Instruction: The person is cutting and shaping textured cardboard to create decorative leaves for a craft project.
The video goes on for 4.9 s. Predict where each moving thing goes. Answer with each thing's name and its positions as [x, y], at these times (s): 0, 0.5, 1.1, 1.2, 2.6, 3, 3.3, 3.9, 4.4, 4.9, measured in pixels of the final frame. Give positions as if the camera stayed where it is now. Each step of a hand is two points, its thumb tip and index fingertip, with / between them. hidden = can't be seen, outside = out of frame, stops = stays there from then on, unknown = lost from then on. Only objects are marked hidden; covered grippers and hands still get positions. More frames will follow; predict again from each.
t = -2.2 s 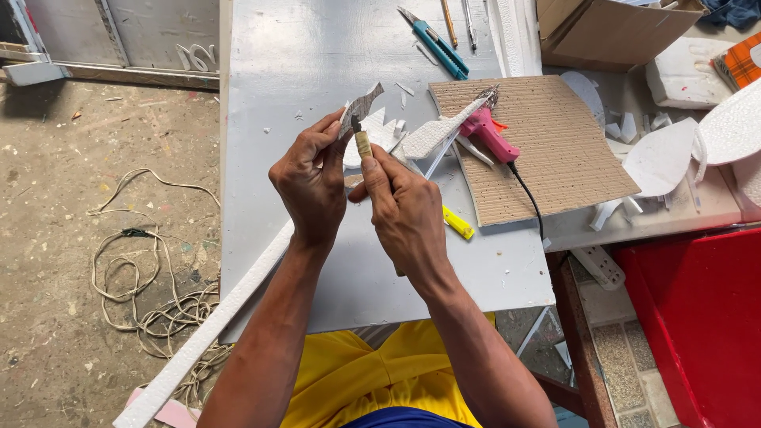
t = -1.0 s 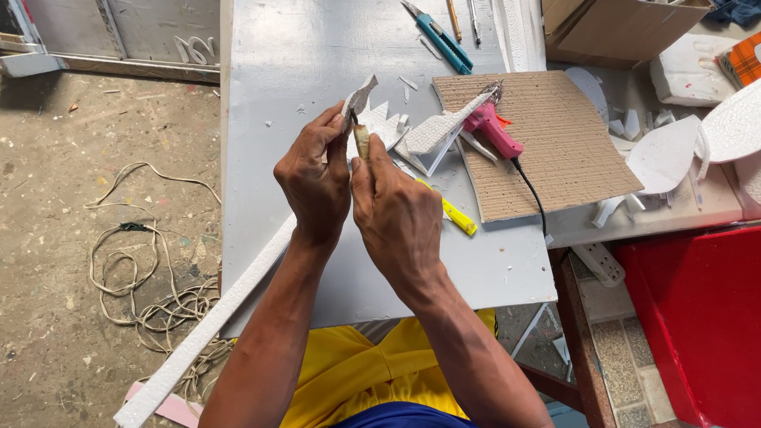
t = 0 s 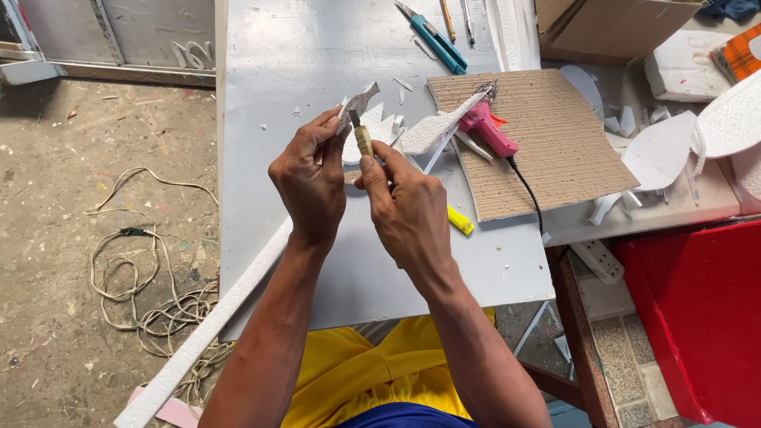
textured cardboard leaf: [356, 107] [367, 120] [361, 109] [357, 106] stops
craft knife with taped handle: [364, 141] [413, 96] [382, 133] [378, 136] [365, 134] [367, 133] [362, 134] [360, 138] [387, 128] [374, 131]
left hand: [346, 127]/[340, 122] [359, 132]/[357, 128] [351, 126]/[345, 123] [346, 126]/[342, 123] [344, 125]/[340, 123] [342, 124]/[338, 120] [340, 126]/[340, 124] [339, 125]/[341, 127] [339, 123]/[337, 120] [345, 124]/[337, 119]
right hand: [365, 158]/[367, 143] [380, 112]/[391, 104] [390, 145]/[380, 131] [385, 149]/[374, 135] [372, 147]/[364, 132] [366, 142]/[370, 121] [362, 145]/[367, 123] [359, 150]/[364, 130] [385, 138]/[393, 121] [379, 143]/[374, 126]

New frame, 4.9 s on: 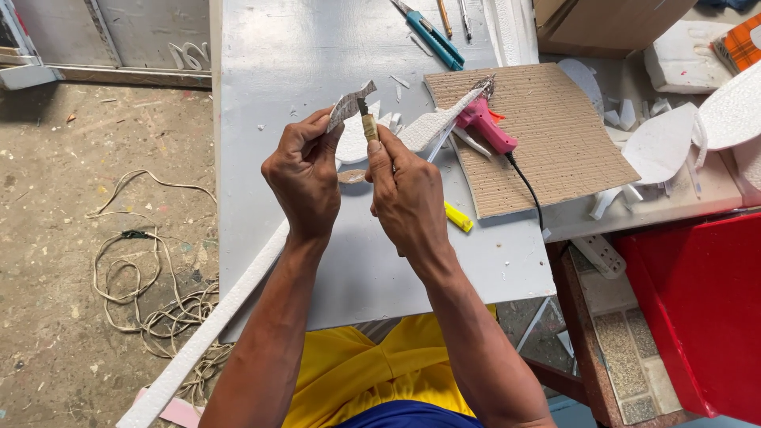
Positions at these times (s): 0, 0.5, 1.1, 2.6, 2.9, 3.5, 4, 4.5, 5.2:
textured cardboard leaf: [348, 106] [349, 108] [349, 106] [352, 109] [365, 114] [370, 128] [343, 119] [373, 139] [346, 132]
craft knife with taped handle: [370, 130] [367, 130] [371, 128] [372, 136] [422, 97] [423, 101] [415, 136] [433, 131] [375, 164]
left hand: [340, 123]/[332, 118] [341, 123]/[335, 119] [339, 123]/[333, 118] [340, 125]/[336, 124] [353, 127]/[347, 124] [366, 137]/[365, 126] [345, 123]/[345, 100] [361, 134]/[345, 114] [338, 118]/[342, 114]
right hand: [375, 142]/[370, 125] [373, 141]/[369, 126] [372, 140]/[376, 119] [372, 151]/[373, 133] [418, 113]/[421, 95] [378, 127]/[391, 121] [384, 135]/[384, 139] [398, 130]/[399, 135] [387, 173]/[374, 167]

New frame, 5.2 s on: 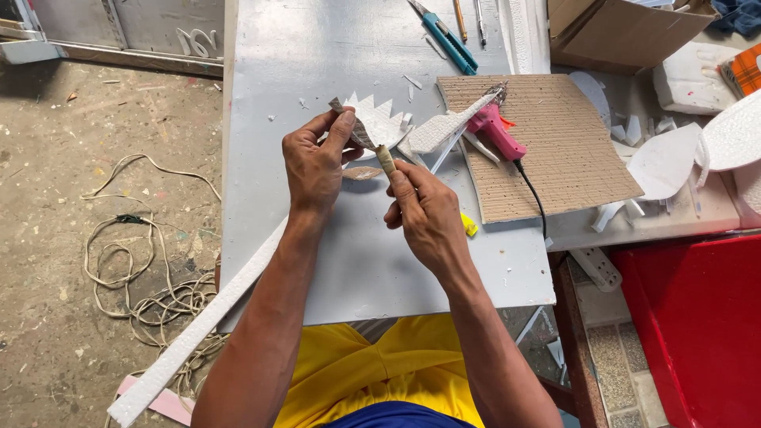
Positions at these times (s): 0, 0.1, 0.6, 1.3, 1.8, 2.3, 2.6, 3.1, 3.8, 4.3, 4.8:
craft knife with taped handle: [386, 162] [393, 159] [379, 161] [379, 163] [384, 163] [375, 166] [375, 167] [392, 159] [374, 157] stops
right hand: [397, 171]/[385, 165] [396, 169]/[382, 159] [381, 168]/[378, 187] [379, 172]/[381, 183] [385, 170]/[383, 169] [374, 176]/[377, 173] [374, 180]/[380, 175] [389, 173]/[390, 165] [376, 168]/[369, 171] [375, 171]/[369, 171] [372, 170]/[373, 164]

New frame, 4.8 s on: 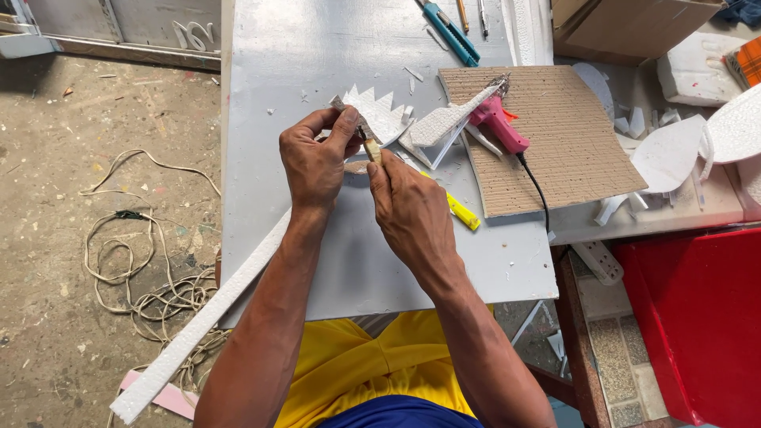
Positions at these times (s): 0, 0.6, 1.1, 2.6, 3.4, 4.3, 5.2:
craft knife with taped handle: [372, 151] [372, 151] [371, 152] [373, 141] [373, 141] [370, 143] [399, 126]
right hand: [373, 164]/[373, 158] [372, 161]/[373, 159] [371, 163]/[374, 167] [372, 152]/[374, 131] [375, 151]/[376, 133] [375, 158]/[374, 133] [401, 141]/[401, 119]

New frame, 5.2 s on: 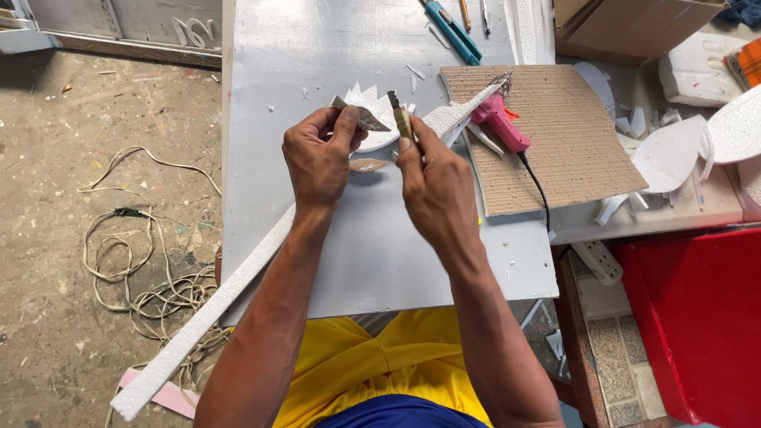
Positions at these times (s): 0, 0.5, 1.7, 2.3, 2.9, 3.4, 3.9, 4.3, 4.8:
textured cardboard leaf: [364, 117] [380, 125] [354, 144] [353, 99] [397, 99] [356, 134] [366, 123] [369, 123] [364, 119]
craft knife with taped handle: [403, 124] [406, 85] [417, 113] [415, 200] [415, 200] hidden hidden hidden hidden
white foam flower with long stem and two leaves: [269, 247] [269, 247] [269, 247] [269, 247] [285, 154] [292, 189] [311, 180] [317, 176] [320, 174]
left hand: [357, 103]/[361, 110] [385, 125]/[378, 112] [362, 125]/[354, 102] [347, 104]/[321, 98] [298, 161]/[273, 148] [311, 118]/[309, 126] [330, 119]/[330, 113] stops
right hand: [405, 138]/[405, 117] [383, 100]/[387, 105] [414, 135]/[429, 101] [352, 113]/[356, 103] [403, 104]/[395, 84] [356, 149]/[358, 119] [366, 137]/[367, 109] [373, 140]/[369, 111] [369, 133]/[365, 105]

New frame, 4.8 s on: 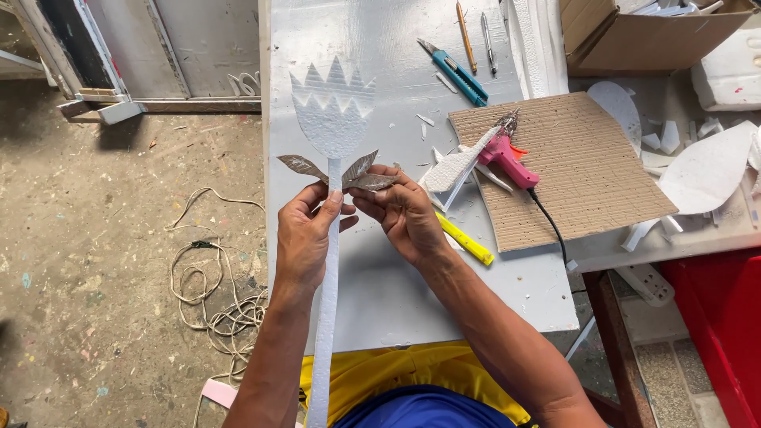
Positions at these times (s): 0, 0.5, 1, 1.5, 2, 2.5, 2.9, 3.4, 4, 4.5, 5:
textured cardboard leaf: [372, 182] [378, 181] [373, 181] [371, 183] [383, 169] [377, 174] [375, 175] [373, 179] [362, 175] [372, 194] [353, 196]
white foam flower with long stem and two leaves: [332, 243] [338, 249] [333, 239] [336, 232] [343, 233] [341, 233] [342, 230] [341, 235] [332, 235] [332, 220] [336, 224]
left hand: [340, 190]/[344, 184] [354, 203]/[358, 191] [340, 190]/[343, 178] [341, 180]/[337, 167] [347, 183]/[347, 169] [353, 180]/[344, 171] [355, 177]/[346, 174] [346, 178]/[347, 181] [332, 173]/[334, 177] [332, 180]/[333, 162] [337, 178]/[337, 162]
right hand: [377, 195]/[372, 170] [383, 174]/[380, 154] [376, 181]/[378, 177] [373, 182]/[378, 180] [388, 170]/[390, 167] [383, 174]/[388, 177] [376, 178]/[386, 180] [374, 182]/[383, 180] [378, 183]/[376, 169] [369, 192]/[369, 194] [351, 196]/[355, 199]

